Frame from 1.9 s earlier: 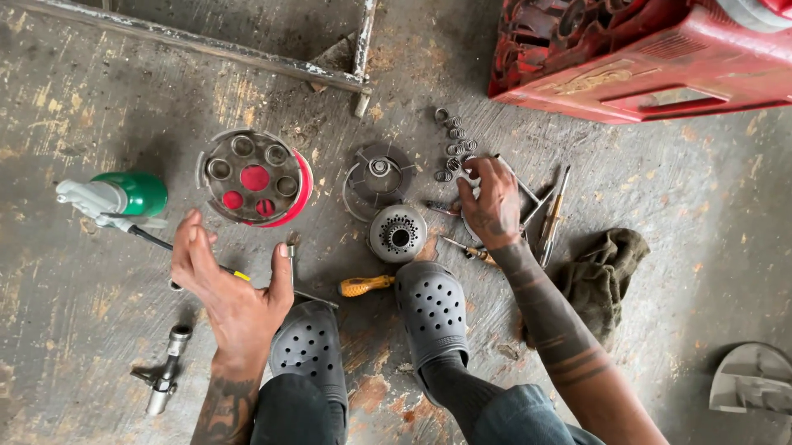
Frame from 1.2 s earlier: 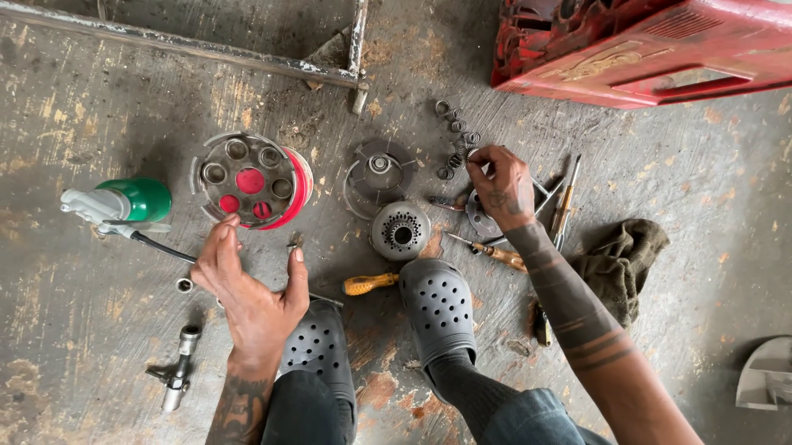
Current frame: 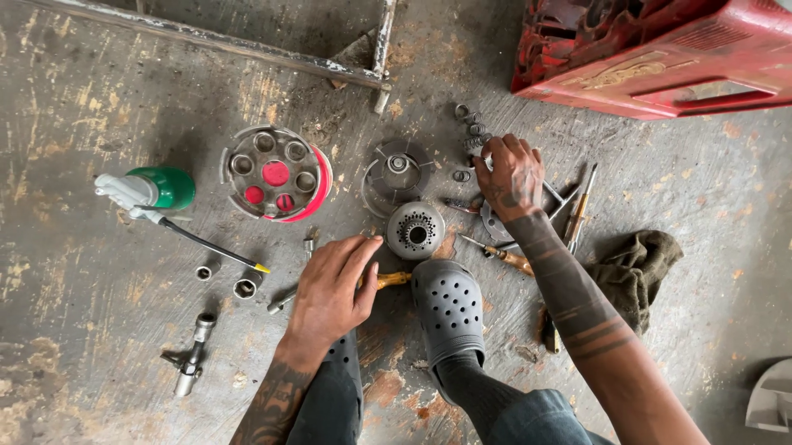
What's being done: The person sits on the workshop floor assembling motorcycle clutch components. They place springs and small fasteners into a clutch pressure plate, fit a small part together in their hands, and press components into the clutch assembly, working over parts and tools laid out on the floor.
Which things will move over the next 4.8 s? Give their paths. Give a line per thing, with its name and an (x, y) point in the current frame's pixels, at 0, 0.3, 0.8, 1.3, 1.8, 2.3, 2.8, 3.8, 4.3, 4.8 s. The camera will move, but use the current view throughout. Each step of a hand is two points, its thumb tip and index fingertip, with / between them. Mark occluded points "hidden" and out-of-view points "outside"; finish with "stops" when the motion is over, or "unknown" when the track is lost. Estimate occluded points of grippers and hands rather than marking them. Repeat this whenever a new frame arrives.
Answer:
small metal spring cup: (478, 162) (477, 159) (289, 196) (283, 202) (278, 209) stops
round steel clutch disc: (416, 231) (416, 231) (416, 231) (416, 231) (416, 231) (416, 231) (416, 231) (388, 239) (452, 217) (394, 246)
left hand: (373, 262)/(381, 237) (360, 255)/(369, 234) (306, 224)/(199, 162) (306, 205)/(213, 157) (313, 208)/(215, 165) (311, 201)/(202, 163) (315, 261)/(249, 254) (364, 275)/(360, 249) (364, 274)/(362, 250) (368, 280)/(365, 248)
right hand: (478, 161)/(488, 156) (481, 159)/(487, 157) (283, 191)/(282, 192) (267, 205)/(266, 201) (295, 169)/(301, 143) (499, 156)/(510, 149) (453, 210)/(459, 198) (376, 273)/(387, 206) (442, 224)/(432, 185) (379, 283)/(386, 212)

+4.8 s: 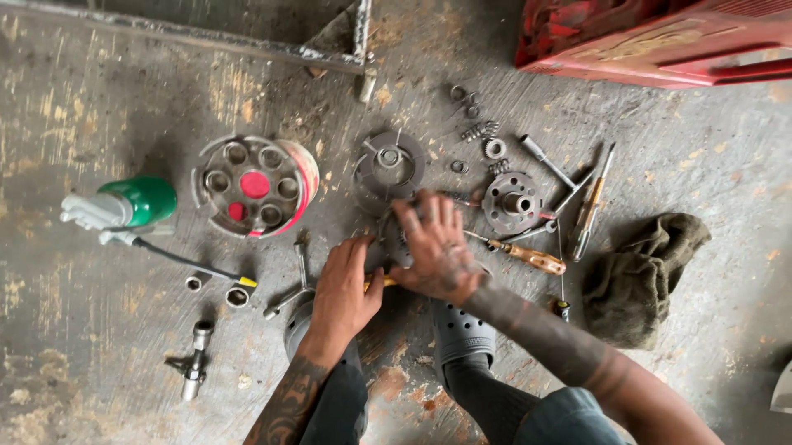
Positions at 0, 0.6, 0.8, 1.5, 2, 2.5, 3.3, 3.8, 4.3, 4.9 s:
small metal spring cup: (458, 93) (458, 93) (459, 100) (398, 210) (369, 244) (347, 248) (234, 286) (60, 353) (87, 359) (424, 331)
round steel clutch disc: (406, 235) (421, 226) stops
left hand: (381, 271)/(376, 238) (380, 272)/(375, 238) (382, 272)/(376, 239) (398, 256)/(384, 212) (376, 264)/(372, 230) (330, 247)/(358, 246) (221, 293)/(242, 272) (58, 359)/(87, 324) (128, 355)/(104, 328) (423, 344)/(420, 310)
right hand: (393, 273)/(396, 199) (457, 121)/(461, 101) (457, 110)/(462, 89) (404, 213)/(402, 199) (519, 203)/(511, 197) (630, 185)/(631, 172) (648, 204)/(658, 186) (403, 270)/(395, 253) (400, 297)/(388, 262) (590, 276)/(596, 254)

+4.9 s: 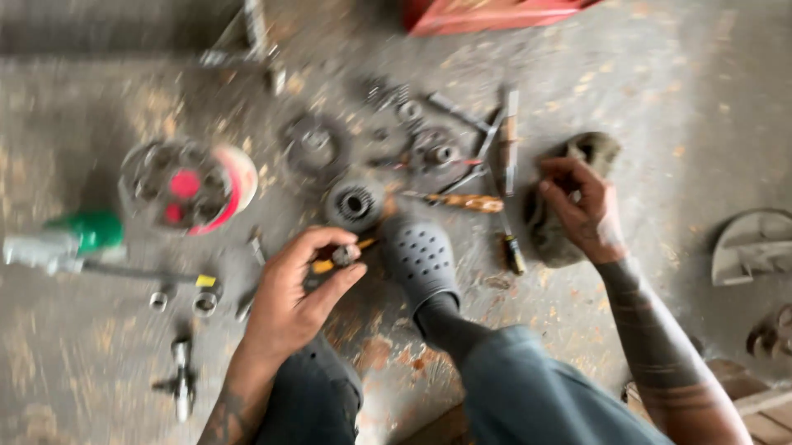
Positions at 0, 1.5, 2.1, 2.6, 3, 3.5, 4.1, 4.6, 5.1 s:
small metal spring cup: (345, 255) (320, 282) (303, 286) outside outside outside outside outside outside
clutch pressure plate with center hub: (437, 155) (622, 60) outside stops
dirty red toothbrush: (401, 163) (401, 163) (479, 109) outside outside outside outside outside outside
left hand: (360, 273)/(351, 242) (335, 306)/(328, 271) (312, 316)/(308, 267) outside outside outside outside outside outside
right hand: (544, 189)/(545, 166) (470, 104)/(479, 89) (480, 117)/(479, 99) (771, 292)/(757, 271) outside outside outside outside outside

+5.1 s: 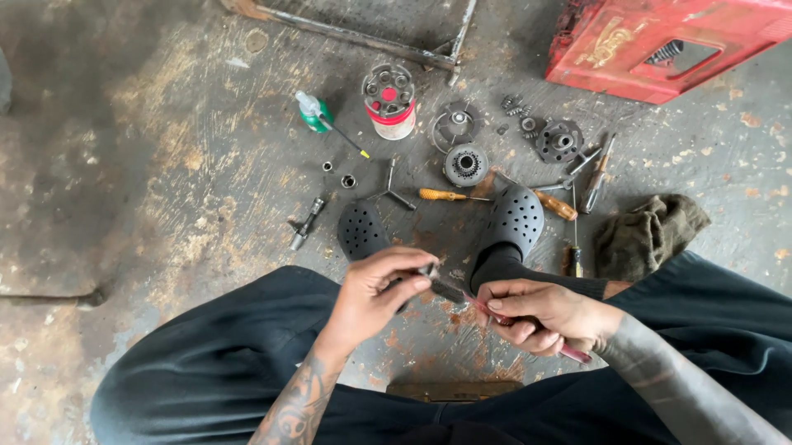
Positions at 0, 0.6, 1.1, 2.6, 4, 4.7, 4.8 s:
small metal spring cup: (428, 271) (425, 278) (420, 265) (437, 270) (436, 268) (443, 266) (433, 269)
dirty red toothbrush: (485, 309) (484, 280) (489, 273) (475, 288) (464, 273) (471, 262) (460, 277)
right hand: (490, 304)/(484, 318) (509, 292)/(460, 271) (512, 284)/(475, 270) (490, 306)/(465, 276) (490, 289)/(467, 263) stops

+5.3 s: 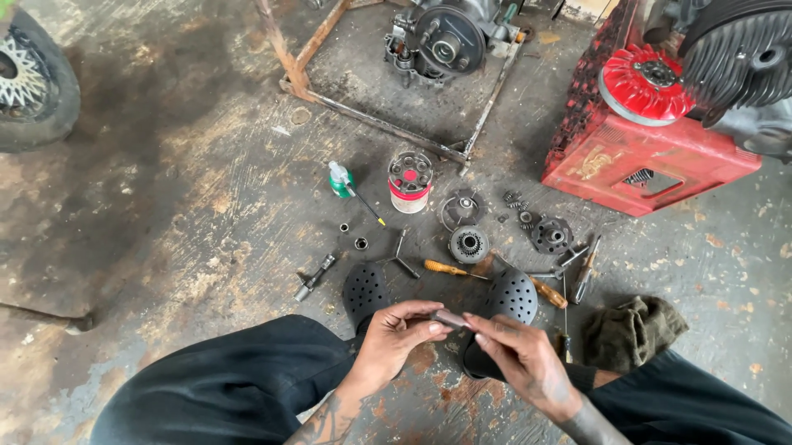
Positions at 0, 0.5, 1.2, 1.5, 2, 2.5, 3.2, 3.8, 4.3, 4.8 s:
dirty red toothbrush: (465, 324) (469, 313) (468, 313) (460, 325) (448, 333) (463, 316) stops
left hand: (435, 331)/(439, 309) (426, 325)/(429, 305) (423, 320)/(431, 302) (424, 322)/(433, 304) (419, 320)/(429, 296) (420, 316)/(431, 296) (418, 319)/(429, 299) (413, 317)/(427, 299) (421, 323)/(432, 303) (427, 328)/(429, 297)
right hand: (480, 342)/(463, 317) (476, 336)/(462, 313) (480, 333)/(467, 311) (478, 335)/(466, 313) (472, 343)/(457, 320) (479, 332)/(466, 310) stops

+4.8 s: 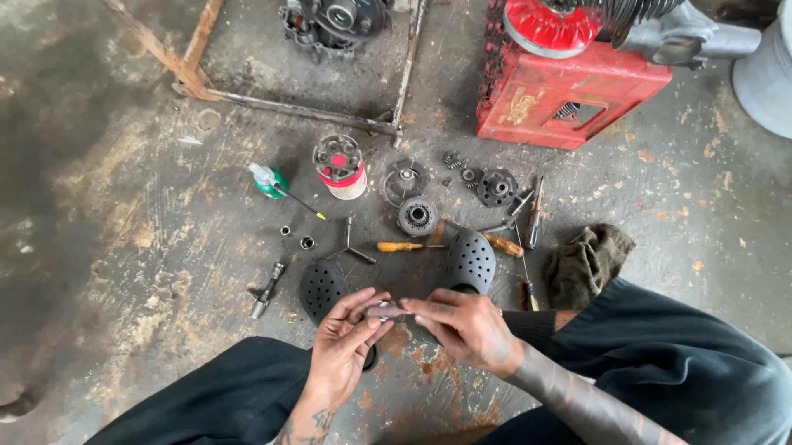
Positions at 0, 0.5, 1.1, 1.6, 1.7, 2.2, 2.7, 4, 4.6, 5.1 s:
dirty red toothbrush: (401, 311) (396, 318) (413, 299) (420, 292) (407, 317) (404, 316) (409, 314) (404, 315) (406, 312) (399, 318)
left hand: (373, 325)/(371, 293) (379, 334)/(373, 298) (369, 326)/(374, 304) stops
right hand: (424, 314)/(408, 300) (422, 319)/(404, 305) (431, 310)/(414, 295) (436, 310)/(424, 294) (431, 320)/(417, 303) (430, 319)/(413, 300) (431, 318)/(415, 301) (426, 322)/(405, 305) stops

